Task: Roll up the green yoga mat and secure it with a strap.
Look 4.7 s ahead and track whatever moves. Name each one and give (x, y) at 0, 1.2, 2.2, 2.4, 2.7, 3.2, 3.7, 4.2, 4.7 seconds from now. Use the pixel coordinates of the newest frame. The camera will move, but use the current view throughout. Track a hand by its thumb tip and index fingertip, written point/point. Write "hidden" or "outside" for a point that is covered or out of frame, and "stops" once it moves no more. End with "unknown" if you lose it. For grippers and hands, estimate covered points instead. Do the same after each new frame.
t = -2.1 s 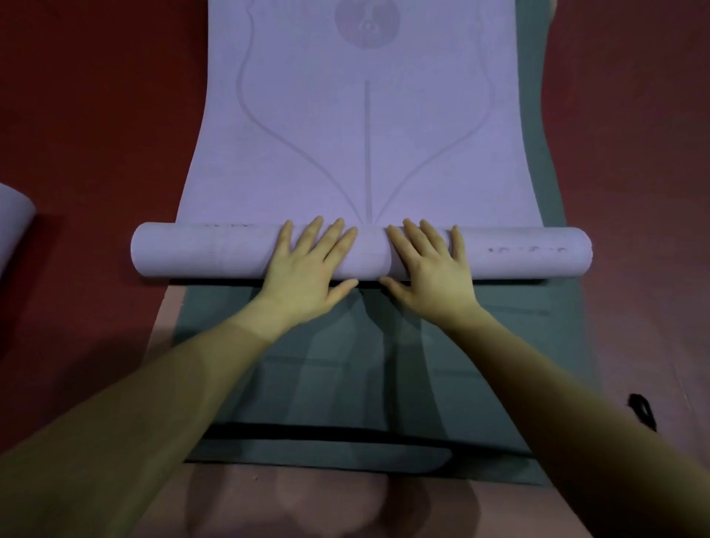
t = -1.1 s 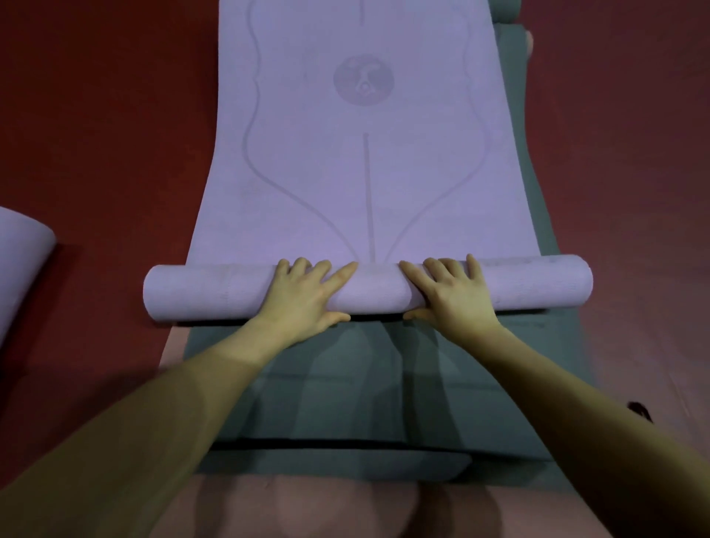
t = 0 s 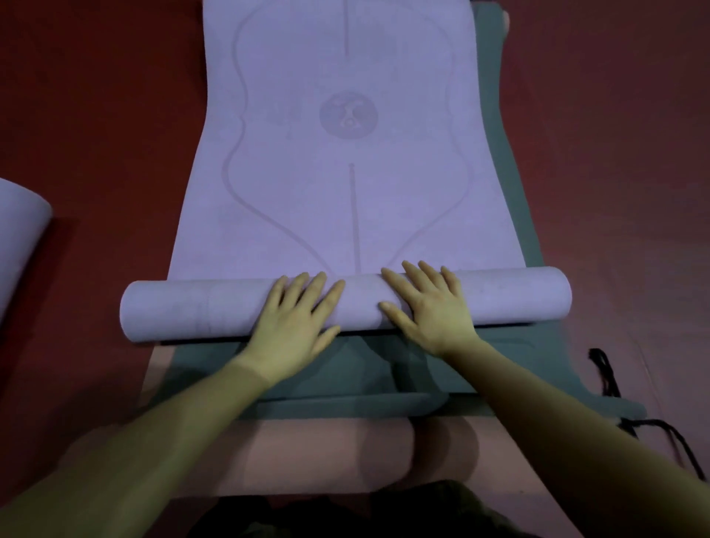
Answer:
purple yoga mat: (348, 202) (342, 156) (348, 178) (343, 195) (341, 218) (344, 201) (345, 183) (345, 161) (346, 146)
left hand: (334, 323)/(330, 280) (345, 237)/(335, 204) (341, 303)/(341, 242) (336, 330)/(339, 266) (334, 365)/(334, 303) (330, 325)/(327, 279) (331, 266)/(325, 228) (332, 239)/(322, 207) (328, 247)/(328, 177)
right hand: (386, 301)/(389, 272) (376, 273)/(383, 210) (385, 299)/(390, 241) (384, 327)/(386, 270) (372, 356)/(382, 299) (374, 309)/(378, 272) (377, 296)/(381, 257) (370, 256)/(379, 220) (366, 251)/(366, 184)

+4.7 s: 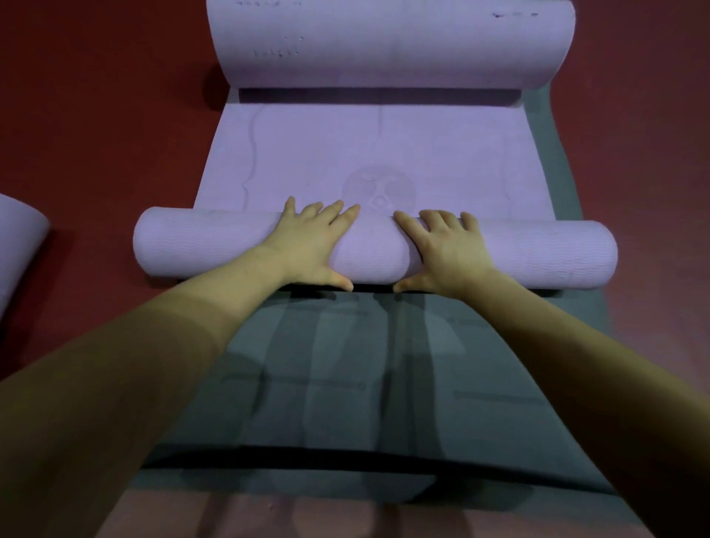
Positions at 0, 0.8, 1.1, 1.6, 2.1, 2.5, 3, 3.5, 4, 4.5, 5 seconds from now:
purple yoga mat: (379, 164) (389, 239) (389, 232) (392, 210) (390, 185) (391, 170) (391, 164) (397, 221) (399, 269) (399, 244) (396, 224)
left hand: (352, 282)/(355, 199) (356, 408)/(355, 325) (367, 377)/(370, 285) (356, 306)/(343, 270) (359, 282)/(345, 235) (362, 279)/(361, 195) (351, 271)/(363, 194) (351, 353)/(364, 269) (359, 406)/(367, 313) (360, 329)/(358, 282) (373, 294)/(367, 243)
right hand: (395, 287)/(400, 208) (418, 405)/(426, 327) (408, 373)/(425, 314) (414, 302)/(429, 268) (400, 268)/(420, 228) (409, 297)/(419, 210) (407, 279)/(413, 206) (422, 356)/(430, 278) (422, 404)/(429, 320) (421, 308)/(425, 271) (403, 298)/(423, 227)

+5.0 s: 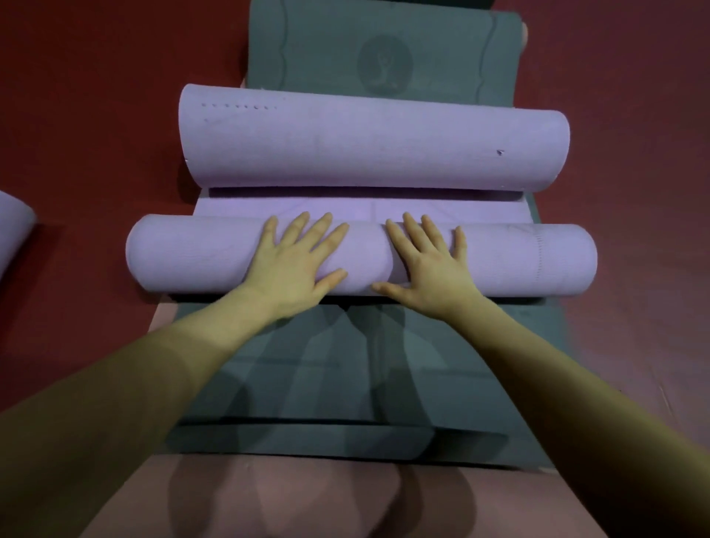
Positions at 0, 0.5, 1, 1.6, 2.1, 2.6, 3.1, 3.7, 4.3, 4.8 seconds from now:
purple yoga mat: (366, 213) (365, 202) (368, 226) (373, 312) (374, 267) (374, 238) (378, 217) (377, 199) (380, 225) (378, 300)
left hand: (345, 275)/(340, 231) (344, 269)/(343, 193) (344, 295)/(352, 215) (335, 397)/(350, 299) (358, 267)/(358, 233) (362, 214)/(348, 181) (372, 213)/(363, 181) (357, 248)/(352, 174) (344, 295)/(351, 217) (359, 365)/(362, 277)
right hand: (373, 279)/(391, 216) (386, 274)/(392, 189) (400, 302)/(400, 225) (402, 403)/(411, 313) (402, 300)/(412, 270) (399, 227)/(414, 197) (401, 196)/(413, 171) (392, 258)/(402, 167) (421, 298)/(412, 217) (411, 376)/(412, 299)

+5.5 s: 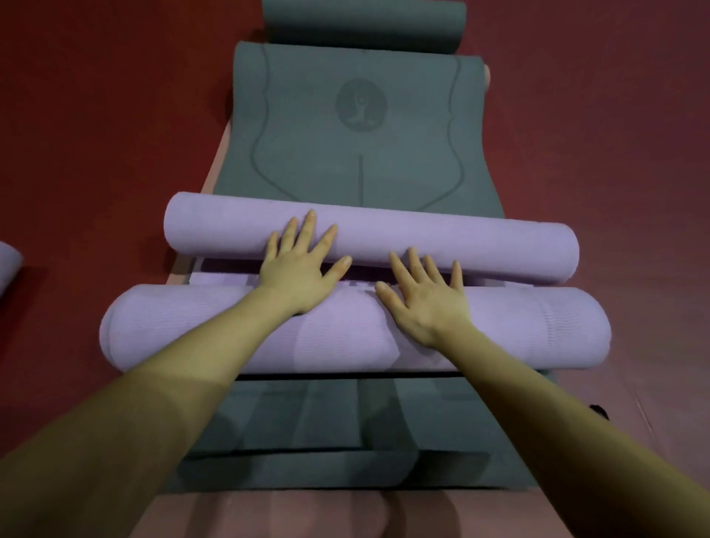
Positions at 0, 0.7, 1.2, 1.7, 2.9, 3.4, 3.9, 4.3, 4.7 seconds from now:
purple yoga mat: (358, 302) (358, 270) (361, 251) (361, 241) (358, 330) (357, 312) (355, 285) (354, 265) (354, 245)
left hand: (346, 260)/(333, 224) (350, 242)/(336, 211) (352, 282)/(331, 238) (354, 266)/(340, 223) (339, 385)/(349, 294) (357, 280)/(340, 240) (362, 257)/(353, 219) (358, 281)/(346, 245) (367, 268)/(359, 204)
right hand: (379, 283)/(392, 249) (382, 239)/(396, 213) (373, 221)/(390, 191) (367, 281)/(388, 208) (394, 403)/(399, 312) (382, 283)/(395, 246) (391, 275)/(402, 256) (392, 237)/(398, 223) (394, 296)/(408, 218)

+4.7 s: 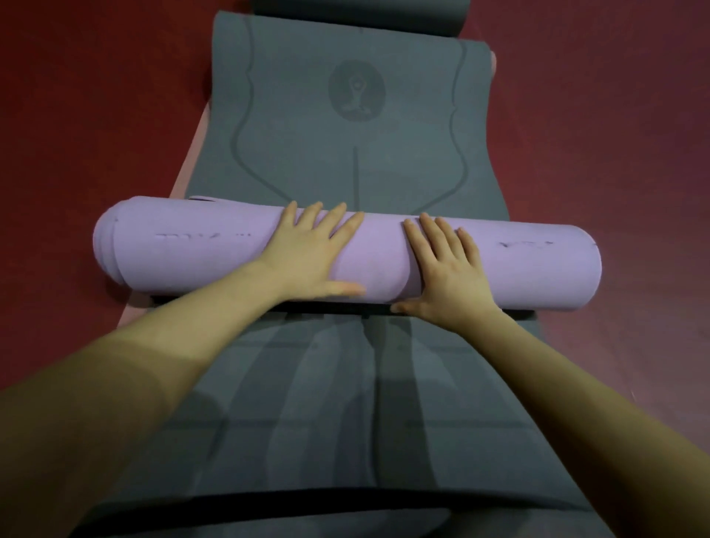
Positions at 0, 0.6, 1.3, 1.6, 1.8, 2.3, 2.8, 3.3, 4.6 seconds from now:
purple yoga mat: (349, 255) (357, 253) (349, 371) (337, 371) (328, 370) (325, 376) (400, 384) (409, 375) hidden
black elastic loop strap: (612, 449) (612, 449) (612, 449) (612, 449) (612, 449) (612, 449) (612, 449) (655, 498) hidden
left hand: (365, 284)/(357, 208) (350, 293)/(356, 203) (343, 420)/(352, 308) (354, 405)/(361, 316) (370, 368)/(363, 307) (464, 360)/(456, 304) (614, 400)/(597, 323) (584, 424)/(592, 316) unknown
right hand: (394, 312)/(412, 225) (407, 308)/(411, 226) (406, 423)/(410, 317) (408, 416)/(415, 316) (448, 402)/(467, 333) (527, 398)/(527, 349) (623, 459)/(637, 444) (658, 440)/(656, 433) unknown

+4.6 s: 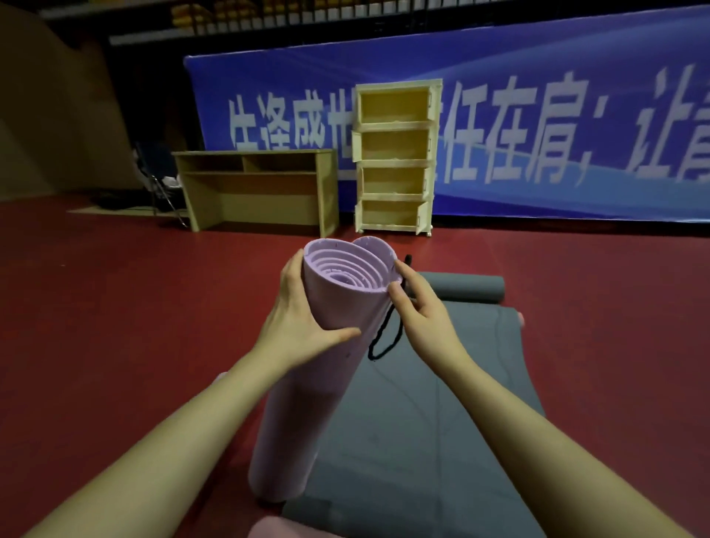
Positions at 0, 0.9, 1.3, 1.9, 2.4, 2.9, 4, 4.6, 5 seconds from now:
purple yoga mat: (316, 372) (229, 335) (227, 327) (216, 316) (219, 319) (220, 321) (224, 321) (230, 329) (239, 330)
black elastic loop strap: (389, 327) (274, 250) (270, 285) (259, 279) (272, 277) (252, 265) (228, 260) (239, 259) (250, 258)
left hand: (357, 332)/(305, 245) (211, 237)/(210, 232) (220, 237)/(214, 232) (217, 236)/(192, 208) (196, 222)/(211, 231) (203, 222)/(211, 236) (185, 220)/(194, 204) (175, 221)/(190, 213) (180, 203)/(196, 211)
right hand: (391, 283)/(394, 258) (256, 239)/(254, 222) (254, 235)/(252, 214) (247, 212)/(245, 200) (245, 220)/(246, 213) (251, 209)/(255, 209) (248, 226)/(271, 213) (285, 230)/(279, 227) (301, 214)/(299, 215)

